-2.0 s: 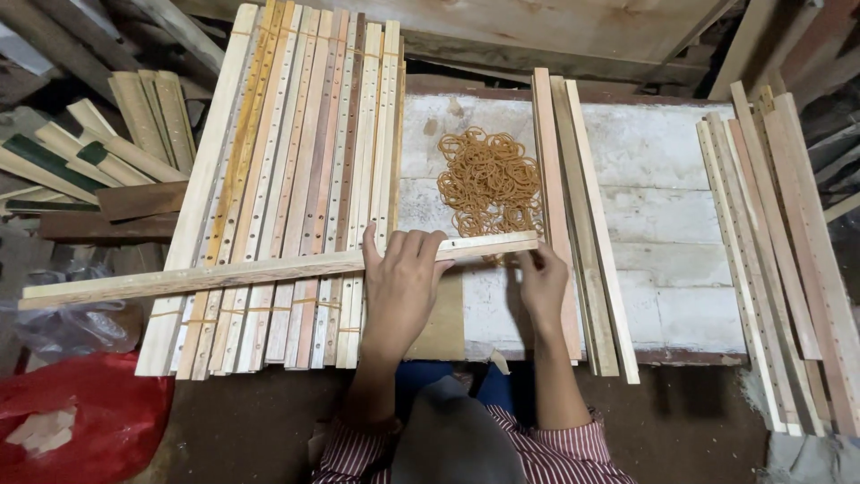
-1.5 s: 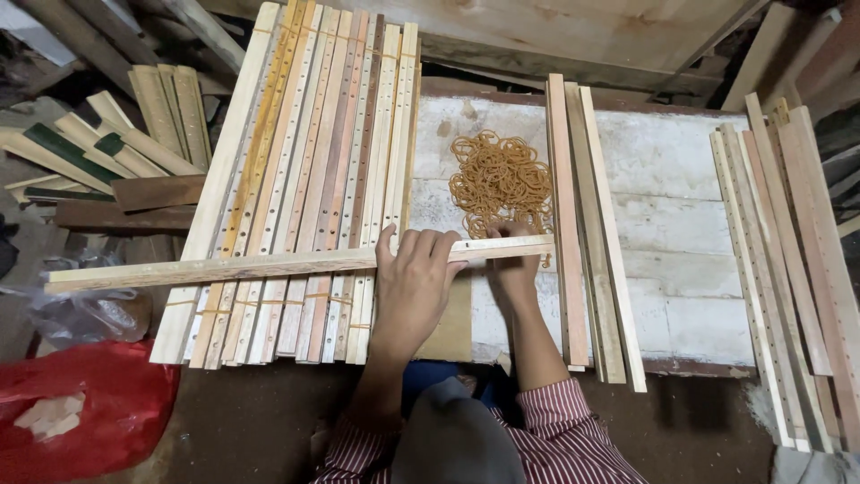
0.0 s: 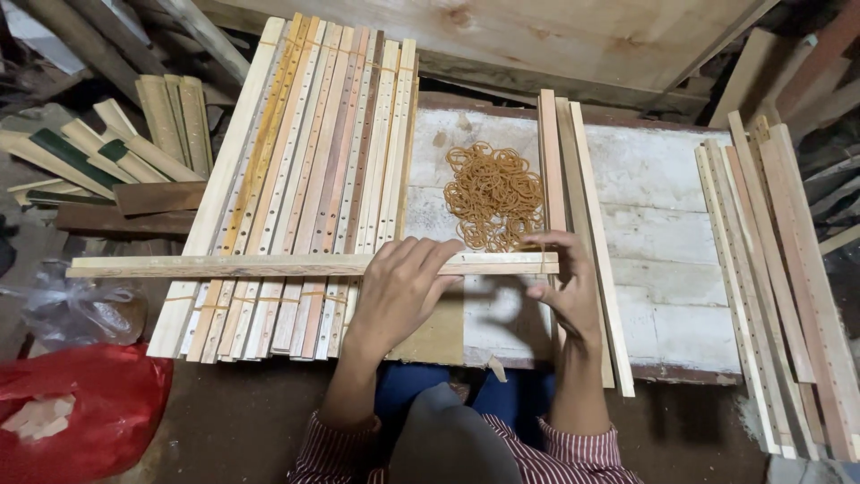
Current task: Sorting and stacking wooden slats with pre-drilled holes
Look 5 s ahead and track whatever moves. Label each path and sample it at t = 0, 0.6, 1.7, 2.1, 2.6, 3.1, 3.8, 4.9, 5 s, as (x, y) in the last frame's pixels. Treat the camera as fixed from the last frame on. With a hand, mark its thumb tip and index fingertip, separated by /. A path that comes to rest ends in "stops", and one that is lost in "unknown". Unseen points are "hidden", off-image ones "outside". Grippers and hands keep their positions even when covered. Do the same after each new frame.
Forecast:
pair of drilled wooden slats: (314, 265) (317, 274) (493, 161) (531, 175) (535, 188) (532, 192) (663, 208) (293, 273) (289, 272)
tan rubber band: (543, 255) (512, 283) (510, 315) (512, 337) (515, 353) hidden hidden (118, 286) (119, 285)
left hand: (452, 280)/(461, 246) (461, 283)/(480, 258) (521, 268)/(507, 240) (527, 298)/(518, 272) (527, 322)/(522, 293) (526, 325)/(517, 300) (536, 351)/(541, 326) (216, 297)/(217, 270) (237, 297)/(243, 265)
right hand: (524, 289)/(538, 237) (560, 299)/(548, 289) (505, 333)/(500, 320) (492, 330)/(505, 349) (508, 325)/(501, 342) (505, 337)/(514, 360) (570, 302)/(571, 276) (538, 251)/(532, 238) (534, 248)/(529, 237)

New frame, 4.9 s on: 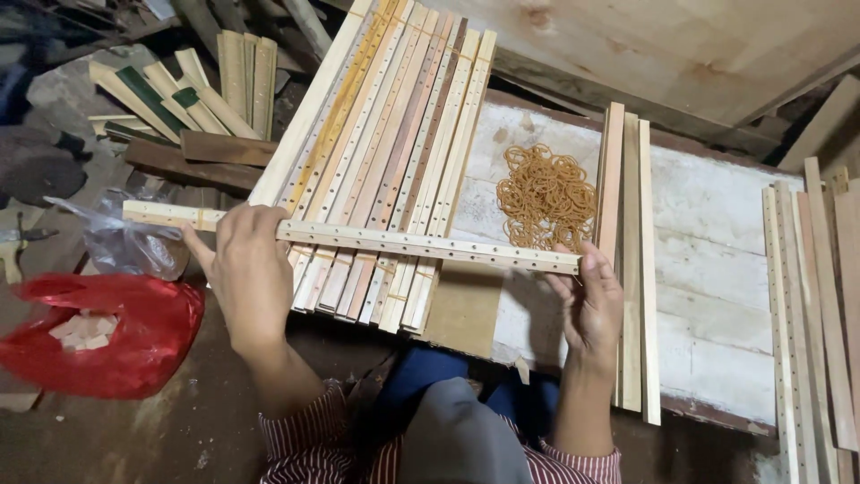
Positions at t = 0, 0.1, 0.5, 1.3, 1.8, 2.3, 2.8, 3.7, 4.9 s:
pair of drilled wooden slats: (352, 238) (348, 237) (337, 242) (348, 245) (351, 244) (361, 248) (359, 251) (531, 137) (593, 179)
tan rubber band: (199, 218) (199, 217) (203, 210) (212, 201) (211, 206) (219, 210) (206, 226) hidden (658, 21)
tan rubber band: hidden hidden hidden hidden (576, 255) (587, 290) (573, 307) (565, 318) (548, 355)
left hand: (279, 246)/(286, 221) (299, 250)/(311, 220) (510, 293)/(507, 261) (511, 294)/(507, 278) (513, 296)/(510, 272) (527, 304)/(529, 270) (532, 286)/(555, 260) (570, 267)/(519, 216) (575, 322)/(569, 319)
right hand: (591, 262)/(586, 248) (588, 258)/(583, 246) (586, 279)/(572, 271) (524, 231)/(527, 227) (574, 245)/(579, 244) (574, 311)/(574, 268) (605, 328)/(606, 351) (557, 330)/(552, 312) (538, 353)/(521, 344)

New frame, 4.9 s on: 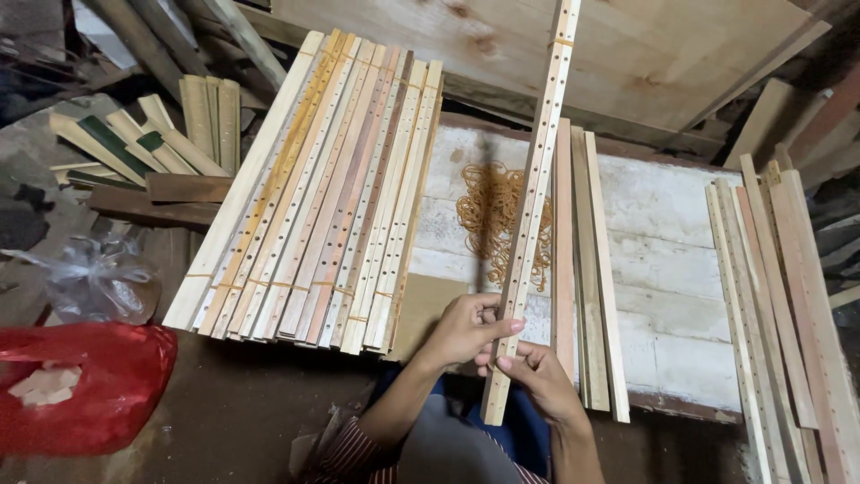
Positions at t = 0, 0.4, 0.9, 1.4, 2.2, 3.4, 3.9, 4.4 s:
pair of drilled wooden slats: (535, 188) (473, 173) (341, 190) (327, 188) (327, 176) stops
pair of pale drilled wooden slats: (751, 327) (751, 327) (751, 327) (751, 327) (751, 327) (747, 306) (726, 303) (703, 318)
tan rubber band: (563, 43) (480, 10) (343, 57) (335, 61) hidden hidden hidden hidden
tan rubber band: (504, 360) (451, 370) (312, 304) (291, 282) hidden hidden hidden hidden
left hand: (524, 325)/(520, 324) (471, 319)/(467, 293) (323, 247)/(315, 211) (311, 235)/(317, 216) (394, 316)/(402, 294) (670, 451)/(670, 445) (688, 431)/(670, 382) (677, 429)/(671, 402)
right hand: (495, 360)/(480, 353) (449, 361)/(445, 332) (312, 286)/(343, 235) (287, 264)/(315, 212) (398, 334)/(396, 301) (734, 447)/(760, 437) (681, 420)/(697, 418) (691, 397)/(668, 381)

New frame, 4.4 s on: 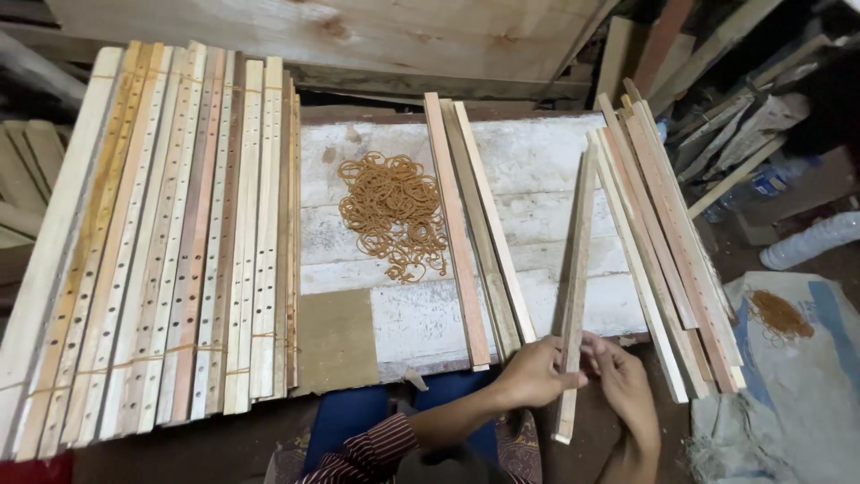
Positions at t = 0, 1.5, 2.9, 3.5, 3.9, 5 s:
pair of pale drilled wooden slats: (576, 282) (37, 358) (107, 341) (92, 351) (83, 355) outside
tan rubber band: hidden hidden hidden (452, 286) (477, 269) (422, 329)
left hand: (587, 382)/(580, 356) (283, 313)/(291, 282) (385, 290)/(379, 264) (385, 295)/(382, 267) (381, 301)/(381, 273) (377, 315)/(394, 316)
right hand: (596, 346)/(578, 333) (416, 245)/(451, 232) (423, 271)/(431, 275) (454, 273)/(458, 262) (482, 271)/(474, 245) (446, 335)/(443, 315)

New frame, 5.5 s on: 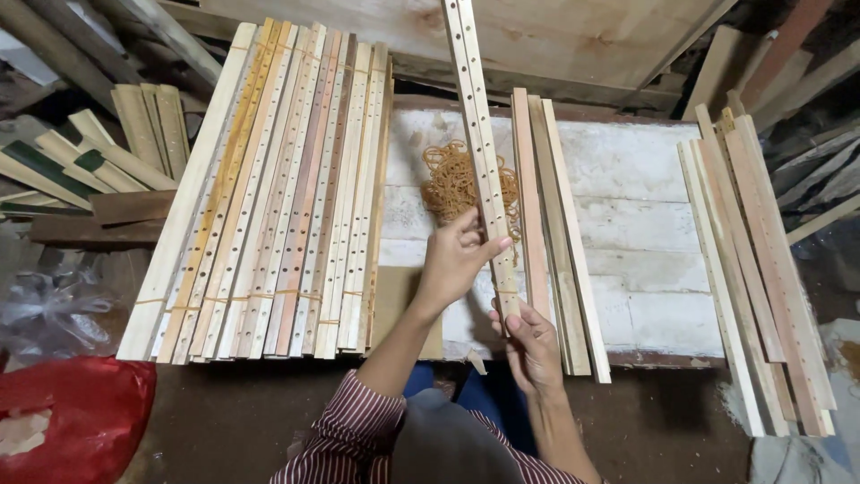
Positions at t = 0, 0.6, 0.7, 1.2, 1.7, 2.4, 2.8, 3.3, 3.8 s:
pair of pale drilled wooden slats: (477, 121) (514, 157) (511, 159) (525, 176) (544, 171) (583, 292) (338, 259) (306, 259) (306, 260)
tan rubber band: (508, 293) (498, 319) (497, 325) (491, 339) (486, 353) (357, 350) (257, 313) (132, 267) (132, 263)
left hand: (505, 246)/(477, 209) (519, 297)/(512, 263) (520, 297)/(513, 264) (513, 314)/(510, 283) (512, 322)/(514, 285) (453, 326)/(484, 297) (244, 299)/(268, 255) (451, 272)/(442, 227) (474, 271)/(469, 243)
right hand: (510, 318)/(508, 298) (493, 317)/(489, 323) (488, 321)/(484, 324) (488, 326)/(479, 321) (526, 308)/(508, 296) (683, 274)/(702, 243) (573, 241)/(589, 221) (521, 256)/(540, 237) (544, 254)/(542, 233)

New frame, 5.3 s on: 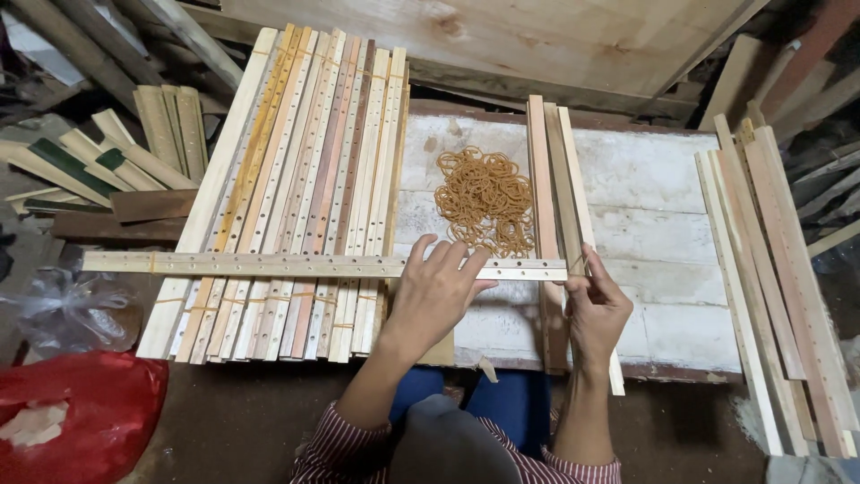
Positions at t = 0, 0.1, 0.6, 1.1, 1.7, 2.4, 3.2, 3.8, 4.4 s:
pair of pale drilled wooden slats: (325, 266) (325, 267) (343, 285) (289, 274) (422, 127) (522, 159) (300, 179) (199, 183) (193, 184)
tan rubber band: (152, 262) (151, 264) (160, 300) (89, 258) hidden hidden outside hidden hidden
tan rubber band: (578, 263) (574, 265) (500, 295) (551, 305) (525, 294) (502, 319) (341, 341) hidden hidden
left hand: (491, 284)/(484, 257) (491, 284)/(484, 257) (508, 292)/(519, 256) (508, 305)/(520, 282) (473, 267)/(526, 231) (516, 293)/(506, 262) (340, 296)/(329, 252) (192, 235)/(199, 224) (188, 243)/(192, 211)
right hand: (566, 278)/(591, 247) (563, 284)/(585, 248) (460, 338)/(482, 315) (609, 302)/(558, 279) (534, 311)/(530, 293) (499, 314)/(496, 313) (348, 402)/(349, 317) (166, 362)/(140, 327) (146, 365)/(132, 322)

